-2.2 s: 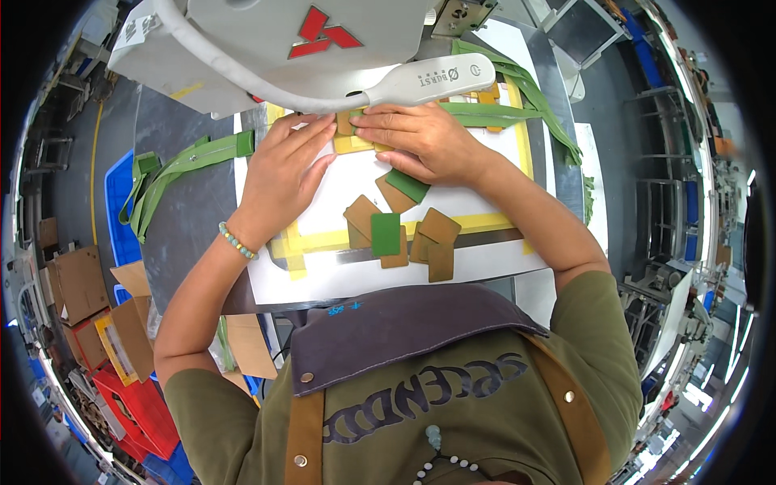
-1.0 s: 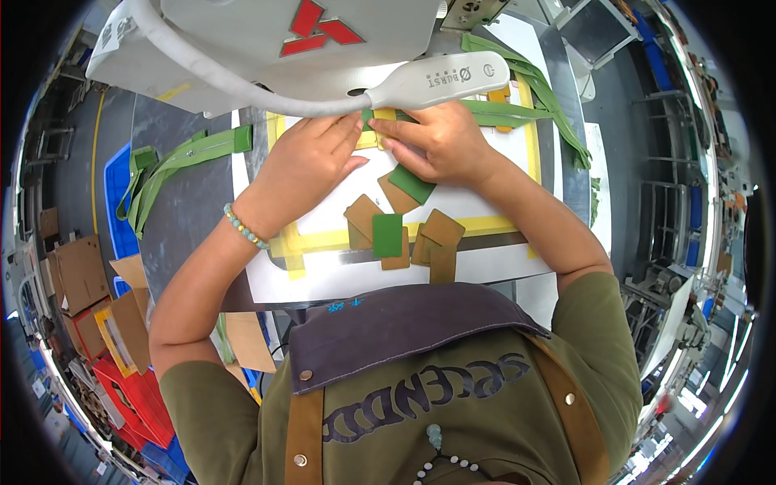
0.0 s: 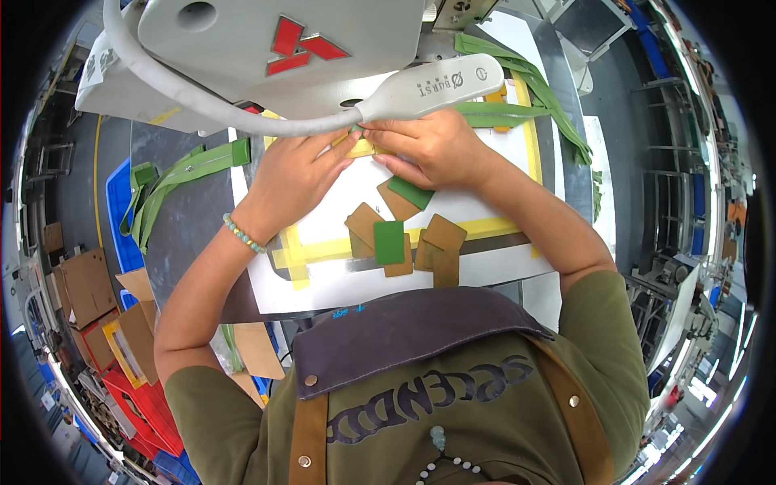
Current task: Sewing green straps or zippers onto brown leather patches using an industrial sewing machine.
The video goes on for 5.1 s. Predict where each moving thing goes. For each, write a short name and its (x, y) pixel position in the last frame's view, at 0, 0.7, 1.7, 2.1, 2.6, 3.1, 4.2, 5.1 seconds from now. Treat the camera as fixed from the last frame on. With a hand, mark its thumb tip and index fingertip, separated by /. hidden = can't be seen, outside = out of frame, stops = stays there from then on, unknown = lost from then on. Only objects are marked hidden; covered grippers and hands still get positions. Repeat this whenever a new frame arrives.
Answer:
green zipper: (479, 115) (479, 115) (504, 117) (507, 112) (490, 115) (491, 132) (447, 117) (443, 123)
yellow hinged jig clamp: (382, 134) (383, 138) (390, 116) hidden hidden hidden hidden hidden
left hand: (344, 165)/(355, 135) (333, 169)/(340, 140) (338, 164)/(344, 137) (335, 164)/(344, 136) (335, 164)/(342, 137) (335, 164)/(344, 133) (356, 179)/(364, 135) (351, 175)/(356, 134)
right hand: (385, 158)/(381, 144) (396, 143)/(387, 117) (395, 124)/(405, 116) (394, 119)/(391, 114) (374, 118)/(373, 102) (388, 136)/(386, 126) (499, 128)/(503, 114) (430, 85)/(396, 71)

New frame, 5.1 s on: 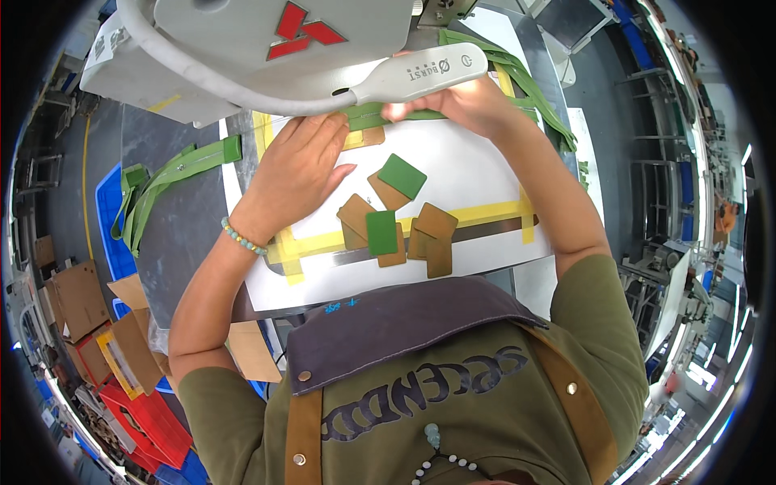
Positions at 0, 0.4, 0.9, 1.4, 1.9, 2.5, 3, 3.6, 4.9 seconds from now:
green zipper: (430, 114) (423, 111) (422, 109) (460, 104) stops
left hand: (341, 170)/(345, 128) (345, 167)/(351, 126) (344, 168)/(345, 129) (331, 164)/(332, 130) (329, 179)/(336, 131) (340, 171)/(343, 129) (333, 172)/(348, 136) (341, 180)/(351, 141) (347, 171)/(347, 134)
right hand: (418, 77)/(384, 65) (420, 96)/(409, 79) (419, 107)/(391, 105) (388, 150)/(371, 134) (381, 157)/(352, 136) (385, 154)/(367, 133) (381, 154)/(365, 130) (396, 142)/(378, 128) (399, 146)/(375, 126)

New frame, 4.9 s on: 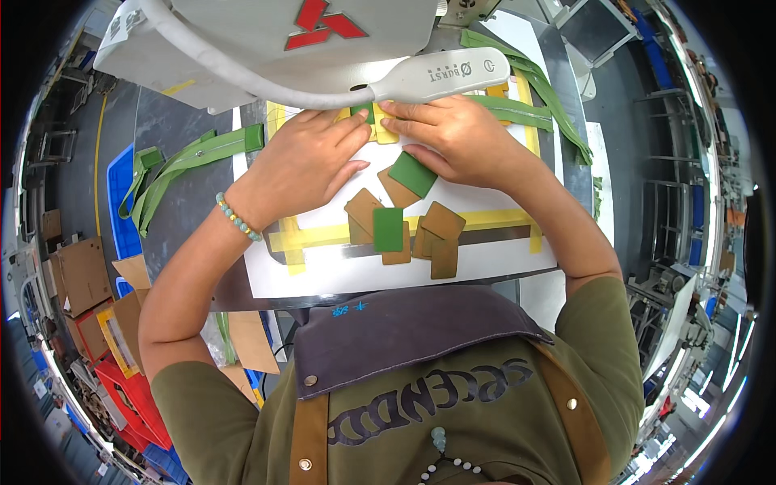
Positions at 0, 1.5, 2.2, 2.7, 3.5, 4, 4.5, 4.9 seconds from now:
green zipper: (483, 108) (492, 105) (451, 193) (464, 167) (436, 161) (449, 168) (449, 165) (274, 211)
green and brown leather patch: (361, 114) (361, 114) (368, 160) (354, 138) (355, 161) (360, 145) (359, 146) (334, 265)
left hand: (358, 167)/(361, 130) (304, 117)/(298, 103) (353, 160)/(370, 151) (350, 143)/(359, 147) (335, 136)/(355, 131) (327, 130)/(347, 120) (327, 135)/(345, 123) (274, 157)/(276, 158)
right hand: (412, 145)/(389, 124) (399, 102)/(401, 83) (398, 166)/(420, 179) (404, 133)/(406, 145) (410, 166)/(395, 170) (413, 149)/(398, 150) (411, 149)/(397, 152) (387, 305)/(355, 284)

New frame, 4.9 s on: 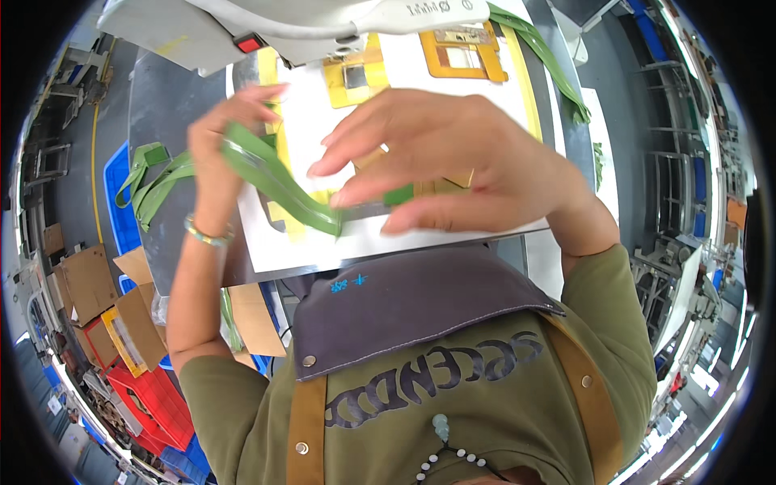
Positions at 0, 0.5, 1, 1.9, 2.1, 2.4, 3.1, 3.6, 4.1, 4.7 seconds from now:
green zipper: (269, 173) (182, 121) (178, 110) stops
green and brown leather patch: (332, 221) (240, 108) stops
green and brown leather patch: (416, 135) (413, 134) (410, 117) (338, 77) (341, 75) (344, 76) (350, 78) (351, 78) (337, 72) (341, 73)
left hand: (267, 111)/(268, 115) (137, 121)/(131, 118) (300, 150)/(311, 131) (304, 109)/(329, 83) (317, 104)/(336, 83) (321, 105)/(338, 84) (323, 100)/(336, 89) (323, 100)/(337, 89) (319, 104)/(334, 84) (330, 99)/(340, 81)
right hand: (387, 229)/(350, 202) (431, 156)/(424, 140) (425, 122)/(415, 109) (385, 94)/(359, 85) (394, 89)/(369, 84) (404, 87)/(388, 83) (387, 90)/(368, 82) (390, 90)/(371, 85) (392, 94)/(357, 80) (385, 96)/(352, 86)

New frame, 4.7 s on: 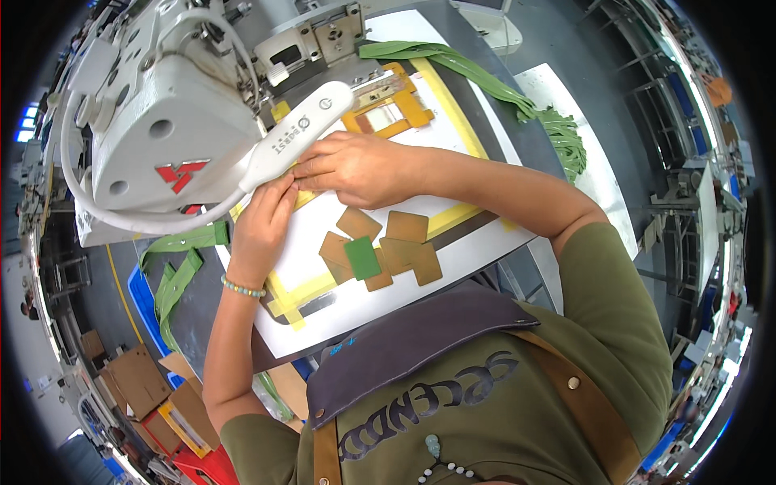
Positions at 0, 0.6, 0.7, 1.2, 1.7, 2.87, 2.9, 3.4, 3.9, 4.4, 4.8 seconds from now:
green zipper: (467, 69) (431, 77) (429, 88) (432, 57) (371, 157) (373, 137) (367, 143) (366, 138) (352, 148) (361, 144) (414, 124)
green zipper: (461, 61) (406, 64) (398, 70) (386, 103) (422, 101) stops
white gooseneck lamp: (298, 131) (298, 131) (298, 131) (298, 131) (295, 154) (298, 153) (296, 155) (303, 125) (323, 106) (313, 121) (299, 140)
left hand: (290, 204)/(291, 187) (282, 203)/(287, 187) (283, 202)/(288, 186) (286, 201)/(289, 182) (289, 201)/(289, 183) (308, 206)/(304, 186) stops
right hand: (333, 187)/(302, 189) (397, 72)/(395, 65) (394, 72)/(390, 73) outside (360, 166)/(356, 156) (348, 121)/(334, 110) (328, 129)/(312, 123) (358, 68)/(325, 86) (331, 73)/(301, 95) (334, 78)/(310, 97) (348, 165)/(333, 163)

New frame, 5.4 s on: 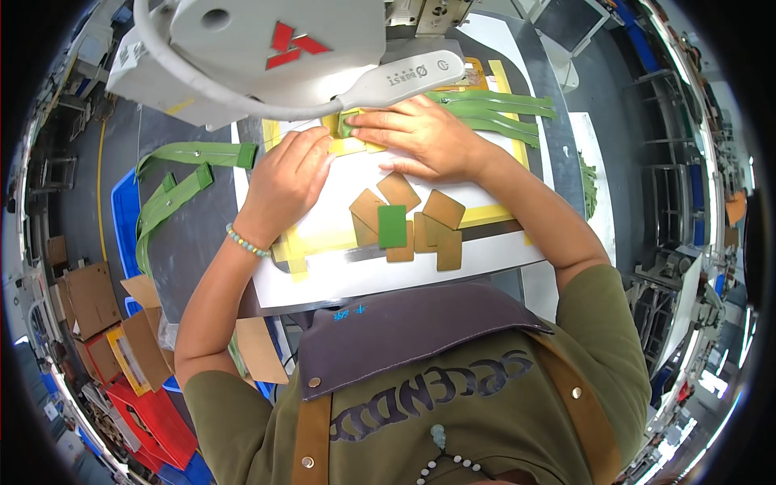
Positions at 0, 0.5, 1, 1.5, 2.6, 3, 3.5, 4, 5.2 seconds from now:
left hand: (326, 163)/(328, 138) (336, 165)/(346, 134) (331, 161)/(343, 133) (341, 158)/(347, 134) (332, 163)/(349, 145) (328, 162)/(342, 143) (329, 160)/(342, 146) (336, 160)/(343, 149) (327, 156)/(343, 142)
right hand: (380, 168)/(362, 135) (392, 158)/(378, 134) (388, 151)/(379, 129) (385, 165)/(368, 136) (387, 159)/(380, 142) (382, 156)/(366, 134) (381, 154)/(373, 132) (383, 151)/(379, 137) (381, 152)/(372, 134)

